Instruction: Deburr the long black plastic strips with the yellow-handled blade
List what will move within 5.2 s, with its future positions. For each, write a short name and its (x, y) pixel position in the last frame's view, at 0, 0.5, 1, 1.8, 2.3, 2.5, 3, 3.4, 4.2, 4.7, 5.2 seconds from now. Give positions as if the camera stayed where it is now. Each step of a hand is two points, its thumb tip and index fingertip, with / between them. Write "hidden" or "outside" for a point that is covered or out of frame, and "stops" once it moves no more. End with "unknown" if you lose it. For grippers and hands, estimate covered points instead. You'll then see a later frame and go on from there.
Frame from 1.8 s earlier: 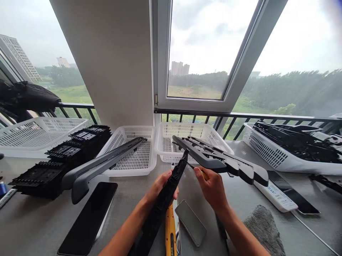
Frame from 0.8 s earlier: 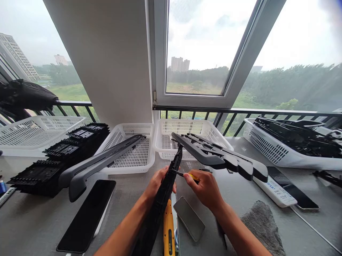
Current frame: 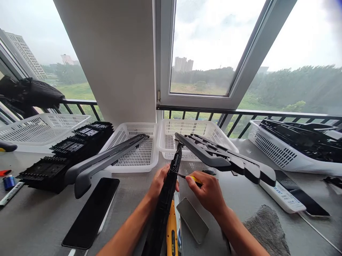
long black plastic strip: (165, 199) (165, 198) (166, 197) (170, 191) (168, 188) (167, 188) (166, 186) (171, 182) (180, 174) (174, 173) (172, 173)
yellow-handled deburring blade: (192, 179) (191, 180) (192, 181) (196, 177) (192, 183) (189, 185) (190, 184) (195, 177) stops
left hand: (171, 162)/(176, 174) (169, 161)/(174, 171) (170, 162)/(175, 175) (171, 163)/(184, 174) (173, 164)/(168, 177) (170, 163)/(167, 174) (168, 161)/(167, 173) unknown
right hand: (186, 175)/(190, 187) (185, 177)/(189, 188) (184, 177)/(184, 186) (188, 172)/(191, 178) (184, 181)/(191, 189) (180, 183)/(189, 193) (181, 181)/(186, 189) (186, 173)/(188, 182) (188, 171)/(193, 184) stops

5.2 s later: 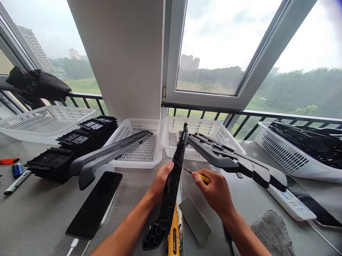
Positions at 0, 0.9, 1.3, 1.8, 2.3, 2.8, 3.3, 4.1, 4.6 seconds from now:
long black plastic strip: (176, 171) (177, 168) (178, 162) (174, 159) (176, 161) (181, 162) (183, 165) (175, 149) (173, 147)
yellow-handled deburring blade: (201, 177) (201, 176) (200, 178) (193, 188) (196, 183) (195, 184) (200, 182) (200, 177) (198, 179)
left hand: (175, 161)/(173, 172) (176, 161)/(176, 174) (174, 160)/(175, 173) (172, 159)/(172, 170) (174, 160)/(173, 172) (179, 163)/(176, 175) (181, 165)/(181, 177) (171, 159)/(185, 167) (174, 161)/(172, 173)
right hand: (193, 172)/(195, 181) (192, 172)/(194, 180) (191, 174)/(194, 183) (183, 186)/(193, 197) (187, 181)/(192, 191) (188, 183)/(193, 190) (190, 178)/(192, 186) (191, 174)/(194, 182) (191, 177)/(194, 183)

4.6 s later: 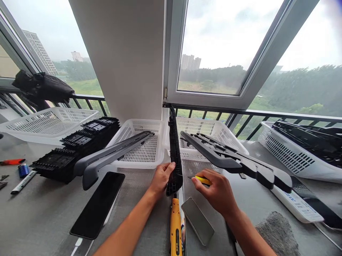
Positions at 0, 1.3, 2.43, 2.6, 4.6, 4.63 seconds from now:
long black plastic strip: (175, 147) (171, 145) (170, 144) (172, 142) (185, 137) (185, 137)
left hand: (176, 161)/(174, 173) (176, 161)/(172, 173) (175, 159)/(173, 170) (173, 158)/(181, 166) (182, 178)/(183, 155) (182, 178)/(183, 156)
right hand: (193, 177)/(197, 183) (190, 177)/(189, 183) (192, 178)/(198, 187) (192, 176)/(198, 184) stops

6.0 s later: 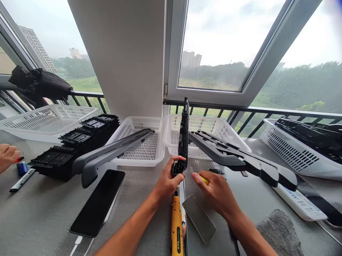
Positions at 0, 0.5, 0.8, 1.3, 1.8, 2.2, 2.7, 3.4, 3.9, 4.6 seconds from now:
yellow-handled deburring blade: (202, 178) (202, 179) (202, 180) (201, 180) (202, 178) (201, 180) (204, 178) (201, 181) (201, 182) (198, 185)
left hand: (185, 177)/(185, 162) (184, 175)/(183, 161) (184, 176)/(184, 162) (183, 175)/(185, 162) (182, 175)/(183, 161) (182, 174)/(183, 161) (185, 180)/(188, 166) (185, 184)/(190, 170) (185, 185)/(190, 171) (189, 184)/(187, 169)
right hand: (192, 173)/(204, 190) (191, 173)/(203, 189) (191, 175)/(204, 190) (191, 175)/(200, 190) (191, 175)/(196, 185) (191, 175)/(196, 185) (194, 172)/(206, 189) (192, 174)/(205, 192) (190, 177)/(205, 192) (187, 180)/(202, 194)

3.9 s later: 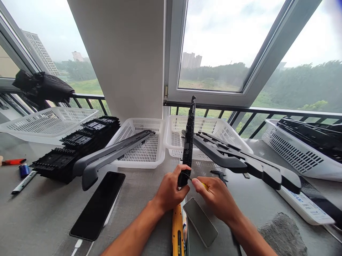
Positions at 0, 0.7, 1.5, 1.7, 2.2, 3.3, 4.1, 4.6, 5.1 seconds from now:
left hand: (185, 187)/(190, 173) (190, 186)/(187, 171) (186, 185)/(183, 174) (187, 184)/(183, 174) (192, 183)/(184, 176) (190, 184)/(182, 178) (189, 183)/(181, 177) (191, 187)/(186, 179) (193, 182)/(181, 175)
right hand: (191, 179)/(206, 194) (188, 182)/(203, 197) (188, 184)/(205, 199) (188, 185)/(204, 199) (188, 183)/(207, 199) (191, 179)/(210, 194) stops

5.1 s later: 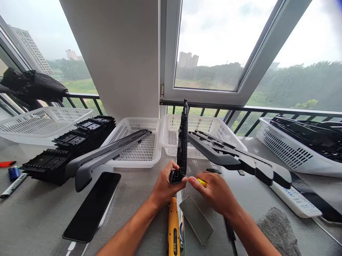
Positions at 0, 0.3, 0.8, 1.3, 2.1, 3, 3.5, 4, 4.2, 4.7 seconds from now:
long black plastic strip: (183, 140) (181, 139) (180, 138) (178, 137) (185, 135) (187, 138) (188, 138) (187, 138) (186, 138) (185, 149)
yellow-handled deburring blade: (200, 182) (200, 182) (200, 181) (199, 181) (202, 178) (202, 176) (202, 176) (201, 176) (203, 174) (201, 179)
left hand: (189, 181)/(177, 174) (189, 177)/(175, 171) (190, 177)/(175, 171) (184, 176)/(174, 170) (178, 171)/(173, 171) (178, 172)/(176, 165) (179, 173)/(180, 160) (183, 173)/(185, 160) (184, 174)/(181, 155) (184, 175)/(184, 163)
right hand: (188, 176)/(205, 191) (187, 176)/(204, 190) (187, 176)/(205, 191) (186, 176)/(203, 190) (190, 172)/(206, 190) (191, 169)/(203, 188) (192, 167)/(203, 186) (191, 167)/(199, 188) (194, 165)/(200, 185) (190, 172)/(205, 190)

